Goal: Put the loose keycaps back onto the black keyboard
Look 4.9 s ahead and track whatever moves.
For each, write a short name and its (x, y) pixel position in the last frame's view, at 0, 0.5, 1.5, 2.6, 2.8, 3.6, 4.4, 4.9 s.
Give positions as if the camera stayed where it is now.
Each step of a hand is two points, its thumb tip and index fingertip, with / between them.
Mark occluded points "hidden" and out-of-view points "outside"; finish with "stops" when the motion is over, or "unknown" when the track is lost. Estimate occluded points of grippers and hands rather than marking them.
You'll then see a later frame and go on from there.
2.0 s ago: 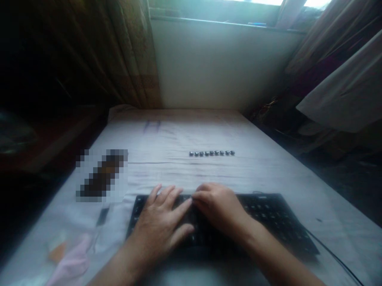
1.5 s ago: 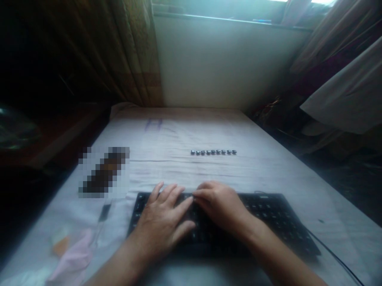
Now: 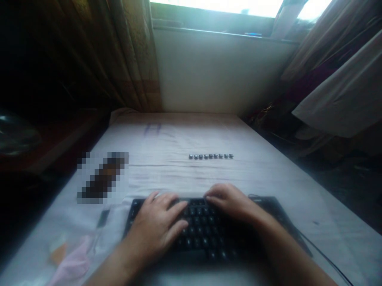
black keyboard: (213, 228) (201, 232) (195, 226) (199, 231) stops
black keycap: (191, 156) (191, 156) (190, 156) (183, 213) (187, 207) (186, 206) hidden hidden
left hand: (182, 219)/(187, 204) (166, 204)/(169, 203) (165, 203)/(166, 206) (178, 217)/(181, 213) (174, 214)/(177, 206) (178, 221)/(185, 211) stops
right hand: (207, 198)/(203, 202) (199, 201)/(195, 206) (193, 158)/(190, 158) (187, 216)/(183, 215) (191, 209)/(188, 208) (190, 207)/(186, 206) (189, 206)/(185, 205) (190, 199)/(188, 201)

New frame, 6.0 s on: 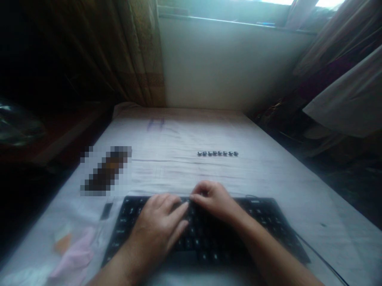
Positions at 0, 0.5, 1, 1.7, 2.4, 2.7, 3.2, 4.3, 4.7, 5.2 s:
black keycap: (199, 154) (199, 154) (199, 154) (199, 154) (199, 154) (199, 154) (199, 154) (198, 196) (198, 200) hidden
left hand: (183, 218)/(189, 207) (183, 218)/(189, 206) (184, 217)/(189, 207) (182, 218)/(188, 206) (180, 216)/(180, 194) stops
right hand: (192, 197)/(192, 199) (191, 198)/(192, 200) (192, 198)/(192, 201) (192, 197)/(192, 200) (193, 193)/(194, 197) (193, 191)/(192, 196) (208, 155)/(203, 157) (201, 198)/(197, 197) (201, 203)/(196, 202) (201, 203)/(196, 203)

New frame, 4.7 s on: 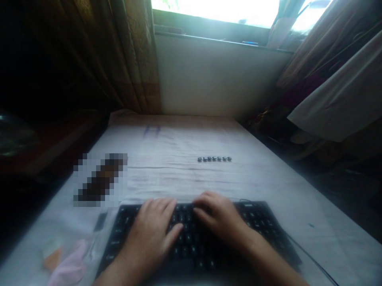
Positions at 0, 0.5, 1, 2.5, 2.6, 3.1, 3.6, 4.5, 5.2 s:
left hand: (178, 223)/(177, 202) (179, 223)/(177, 202) (183, 226)/(188, 211) (188, 233)/(190, 215) (188, 233)/(191, 215) (189, 233)/(190, 215) (192, 237)/(192, 212) (192, 236)/(192, 213) (185, 234)/(191, 213)
right hand: (197, 209)/(193, 208) (197, 209)/(192, 209) (195, 208)/(192, 210) (196, 209)/(193, 210) (196, 208)/(194, 211) (196, 208)/(194, 212) (197, 207)/(191, 207) (196, 205)/(194, 209) (199, 200)/(198, 204)

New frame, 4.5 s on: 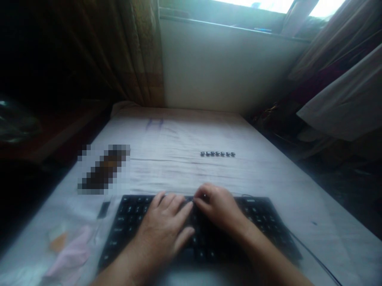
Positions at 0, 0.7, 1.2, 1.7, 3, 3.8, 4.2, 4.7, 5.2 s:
black keyboard: (198, 229) (198, 229) (194, 229) (184, 221) (188, 233) stops
black keycap: (203, 154) (203, 154) (203, 154) (203, 154) (197, 201) hidden hidden hidden hidden
left hand: (193, 228)/(194, 206) (186, 225)/(193, 205) (181, 219)/(186, 199) (174, 213)/(179, 200) (184, 223)/(191, 205) (189, 225)/(196, 205) (193, 227)/(196, 205) stops
right hand: (197, 199)/(195, 202) (201, 193)/(199, 197) (205, 193)/(202, 198) (207, 167)/(204, 172) (200, 204)/(194, 202) (198, 203)/(196, 207) (200, 204)/(196, 206) (201, 197)/(202, 200) (200, 199)/(201, 203)

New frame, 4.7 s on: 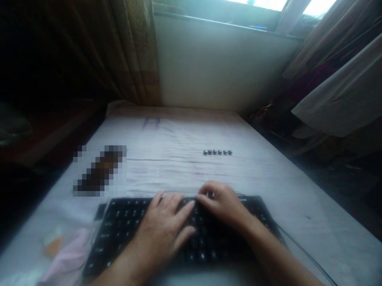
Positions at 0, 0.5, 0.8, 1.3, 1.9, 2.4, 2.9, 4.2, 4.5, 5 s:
black keyboard: (187, 229) (187, 229) (187, 229) (187, 229) (186, 231) (180, 225) (176, 226) (182, 232) stops
black keycap: (205, 153) (205, 153) (205, 153) (205, 153) (205, 153) (205, 153) (205, 153) (201, 199) (199, 202) hidden
left hand: (193, 225)/(194, 203) (194, 225)/(194, 204) (193, 225)/(194, 205) (191, 225)/(193, 205) (186, 222)/(191, 200) (180, 205)/(181, 197) (178, 211)/(178, 197) (182, 214)/(182, 197) (191, 225)/(195, 206) (193, 227)/(197, 205)
right hand: (199, 195)/(199, 198) (198, 197)/(199, 201) (198, 197)/(199, 200) (199, 196)/(199, 199) (215, 193)/(212, 198) (215, 195)/(213, 200) (211, 162)/(211, 160) (203, 203)/(197, 199) (202, 204)/(197, 203) (200, 204)/(195, 203)

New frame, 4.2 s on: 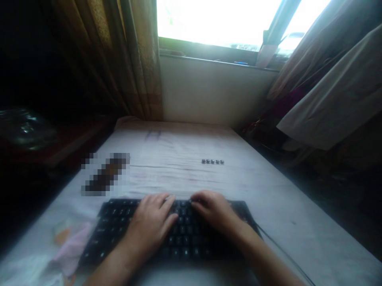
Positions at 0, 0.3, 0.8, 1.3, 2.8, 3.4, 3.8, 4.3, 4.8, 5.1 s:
black keycap: (204, 162) (204, 162) (204, 162) (204, 162) (204, 162) (204, 160) (202, 161) (197, 202) (194, 203) hidden
left hand: (174, 213)/(175, 198) (181, 222)/(186, 206) (184, 226)/(188, 206) (184, 225)/(188, 205) (167, 202)/(170, 201) (167, 202)/(170, 200) (167, 202)/(169, 200) (170, 206)/(170, 197) (183, 223)/(188, 208) (187, 223)/(191, 206)
right hand: (194, 204)/(189, 201) (193, 206)/(188, 205) (191, 205)/(187, 205) (192, 200)/(190, 202) (203, 181)/(200, 184) (205, 161)/(203, 160) (203, 162)/(200, 162) (200, 203)/(195, 202) (197, 205)/(193, 205) (197, 205)/(192, 204)

